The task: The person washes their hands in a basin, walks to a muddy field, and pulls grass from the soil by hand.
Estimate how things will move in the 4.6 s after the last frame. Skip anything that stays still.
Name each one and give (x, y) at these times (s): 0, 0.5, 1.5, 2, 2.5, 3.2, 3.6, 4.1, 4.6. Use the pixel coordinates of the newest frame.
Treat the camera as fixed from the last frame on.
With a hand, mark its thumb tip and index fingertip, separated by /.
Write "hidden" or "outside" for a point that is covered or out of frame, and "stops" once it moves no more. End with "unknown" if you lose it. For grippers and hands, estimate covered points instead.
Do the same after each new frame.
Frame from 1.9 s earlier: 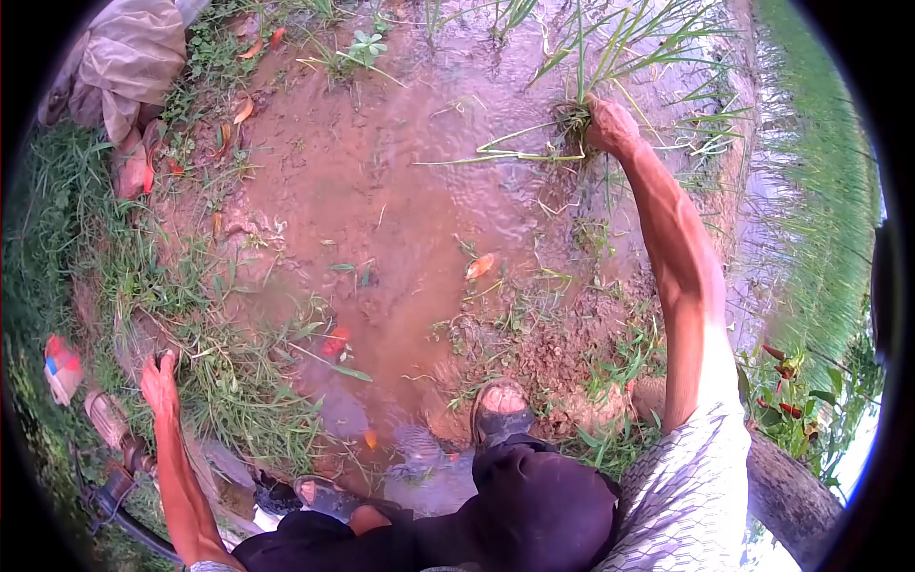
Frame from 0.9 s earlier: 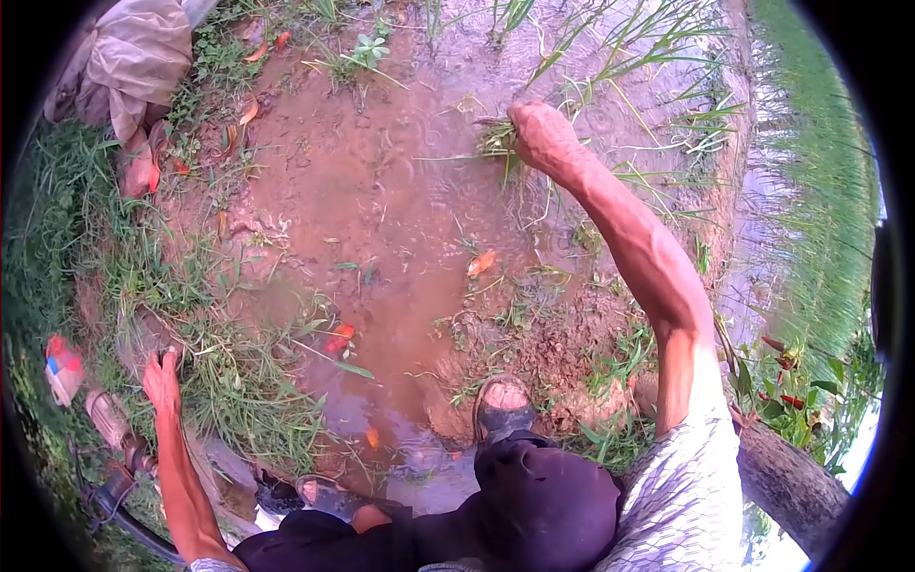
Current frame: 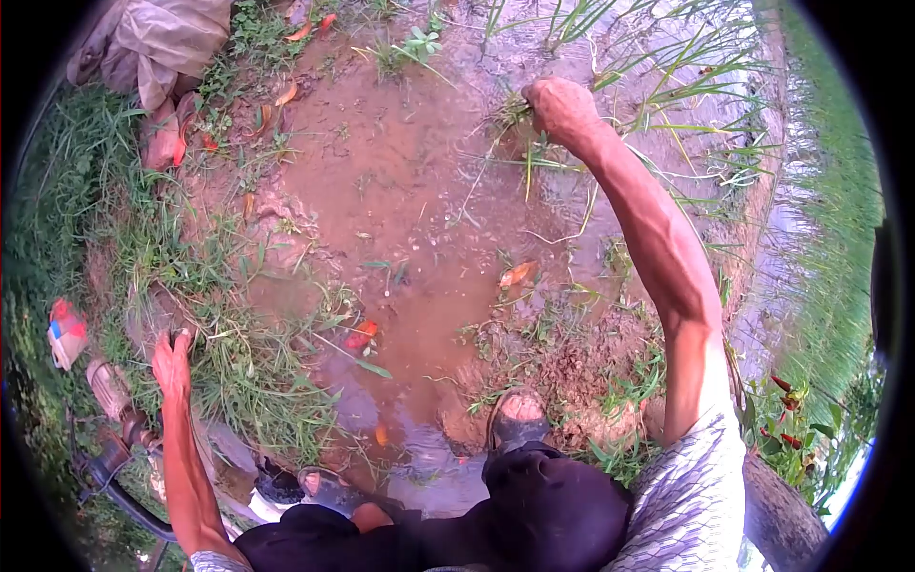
muddy clump of grass: (515, 112) (491, 102) hidden hidden hidden hidden hidden hidden hidden
right hand: (538, 112)/(537, 102) (505, 99)/(504, 92) (523, 163)/(543, 152) (561, 145)/(557, 147) (555, 222)/(557, 217) (554, 230)/(561, 231) (559, 233)/(561, 226) (553, 230)/(557, 228) (561, 256)/(569, 252)

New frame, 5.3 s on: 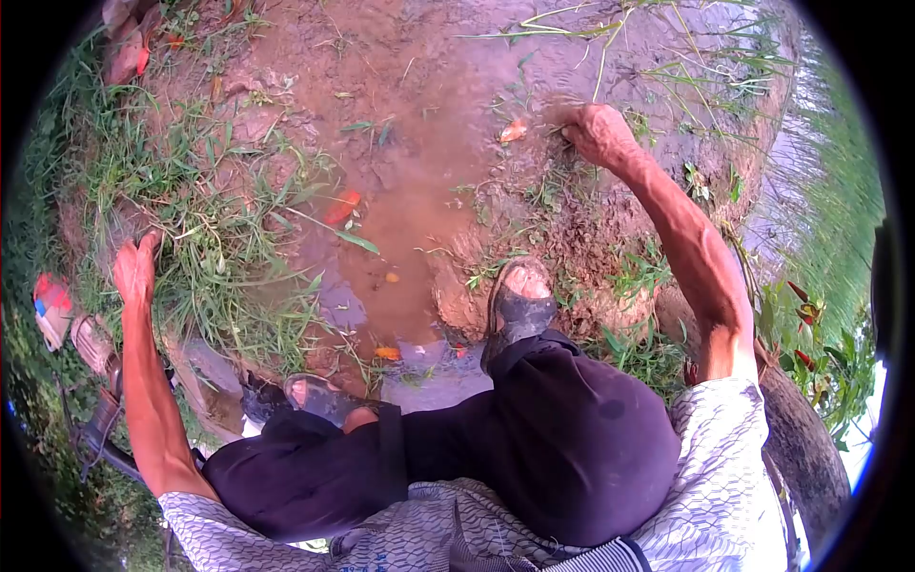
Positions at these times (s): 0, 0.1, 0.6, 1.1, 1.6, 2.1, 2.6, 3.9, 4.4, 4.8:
small bunch of leafy weeds: hidden hidden hidden (519, 92) (448, 115) (423, 129) (565, 122) (608, 117) (607, 118) (604, 132)
right hand: (570, 132)/(569, 125) (575, 134)/(575, 132) (549, 174)/(556, 169) (536, 110)/(536, 86) (466, 132)/(461, 130) (431, 140)/(430, 133) (580, 132)/(583, 123) (621, 133)/(617, 114) (619, 128)/(617, 119) (607, 139)/(602, 139)

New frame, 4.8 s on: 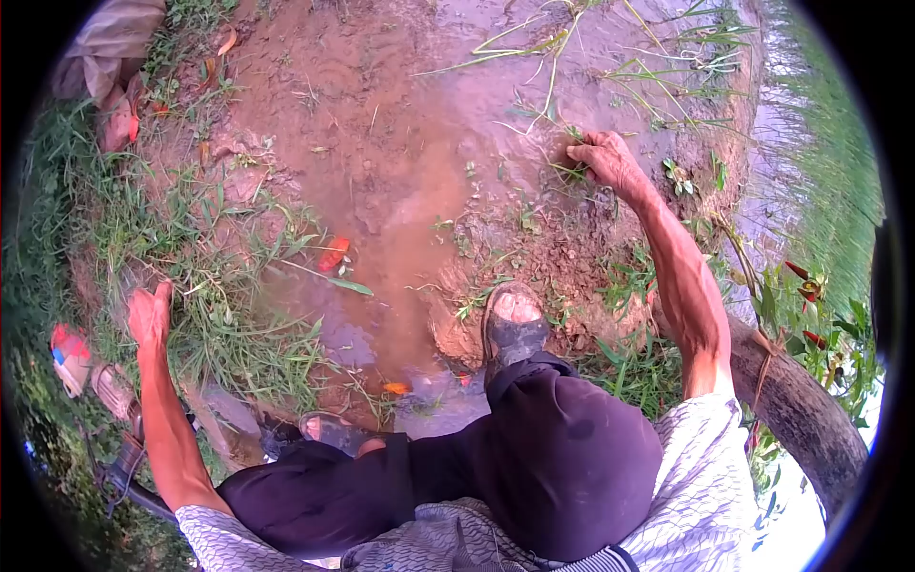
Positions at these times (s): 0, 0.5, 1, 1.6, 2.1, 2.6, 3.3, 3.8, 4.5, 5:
small bunch of leafy weeds: (572, 146) (531, 152) (577, 143) (595, 100) (624, 100) (614, 82) (451, 55) (364, 65) (324, 44) (279, 95)
left hand: (165, 283)/(145, 297) (164, 286)/(143, 296) (165, 285)/(143, 292) (166, 286)/(142, 294) (168, 286)/(144, 294) (167, 286)/(144, 294) (161, 302)/(144, 299) stops
right hand: (574, 153)/(571, 153) (550, 175)/(544, 158) (573, 164)/(575, 159) (613, 112)/(615, 108) (635, 107)/(634, 100) (627, 87)/(626, 83) (473, 83)/(476, 78) (381, 65)/(385, 57) (341, 38)/(339, 31) (286, 78)/(281, 79)

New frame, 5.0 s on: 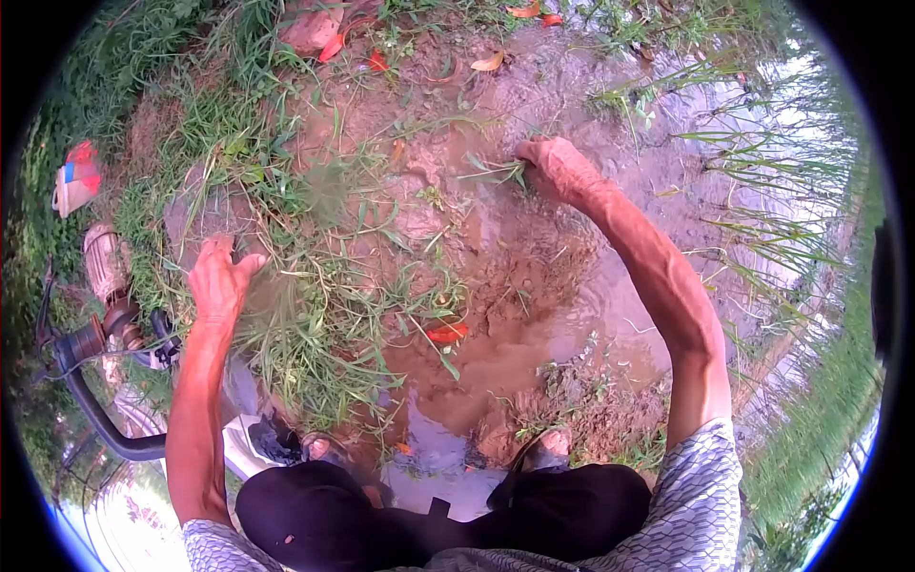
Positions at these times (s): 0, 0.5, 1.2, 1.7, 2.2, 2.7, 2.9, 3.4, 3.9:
small bunch of leafy weeds: (509, 170) (520, 97) (604, 91) (607, 81) (584, 81) (647, 143) (611, 202) (483, 289) (504, 292)
left hand: (257, 260)/(229, 240) (255, 259)/(228, 238) (255, 258)/(228, 238) (255, 258)/(230, 239) (255, 259)/(230, 243) (256, 259)/(231, 240) (260, 256)/(231, 237) (250, 286)/(235, 256) (337, 443)/(334, 415)
right hand: (529, 166)/(522, 159) (533, 99)/(537, 93) (599, 102)/(601, 91) (595, 96)/(597, 91) (595, 91)/(593, 81) (632, 153)/(631, 148) (603, 218)/(605, 217) (484, 304)/(484, 284) (498, 306)/(497, 299)

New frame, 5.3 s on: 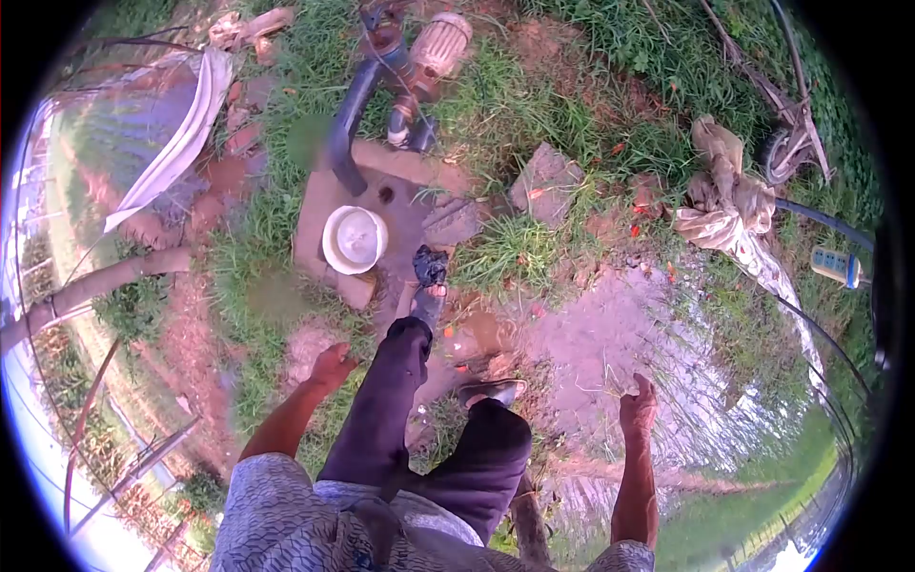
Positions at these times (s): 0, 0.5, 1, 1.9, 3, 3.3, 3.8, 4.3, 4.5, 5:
left hand: (354, 362)/(347, 346) (304, 392)/(300, 386) unknown
right hand: (629, 398)/(636, 377) (659, 418)/(665, 411) unknown

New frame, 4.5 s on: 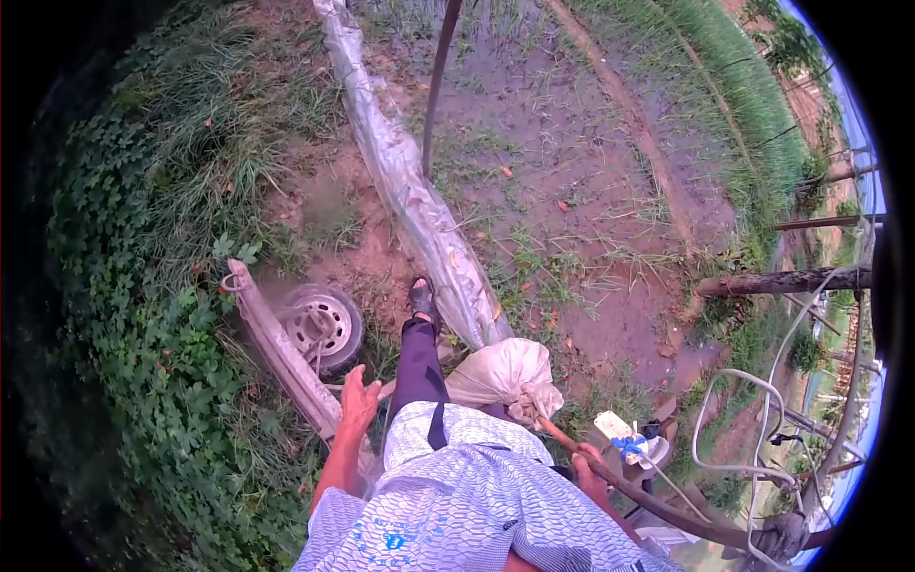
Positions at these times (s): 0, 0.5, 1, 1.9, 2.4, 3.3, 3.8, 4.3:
tuft of long green grass: hidden hidden hidden hidden hidden (502, 310) (513, 301) (519, 333)
left hand: (376, 385)/(361, 367) (349, 257)/(342, 232) (374, 230)/(368, 208) (480, 161)/(481, 148) (503, 170)/(508, 162) (511, 223)/(519, 225) (486, 212)/(491, 211) (490, 212)/(494, 209)
right hand: (577, 457)/(580, 447) (579, 455)/(585, 447) (580, 451)/(583, 445) (575, 454)/(578, 456) (531, 375)/(526, 376) (492, 310)/(490, 319) (503, 302)/(505, 307) (505, 330)/(507, 334)

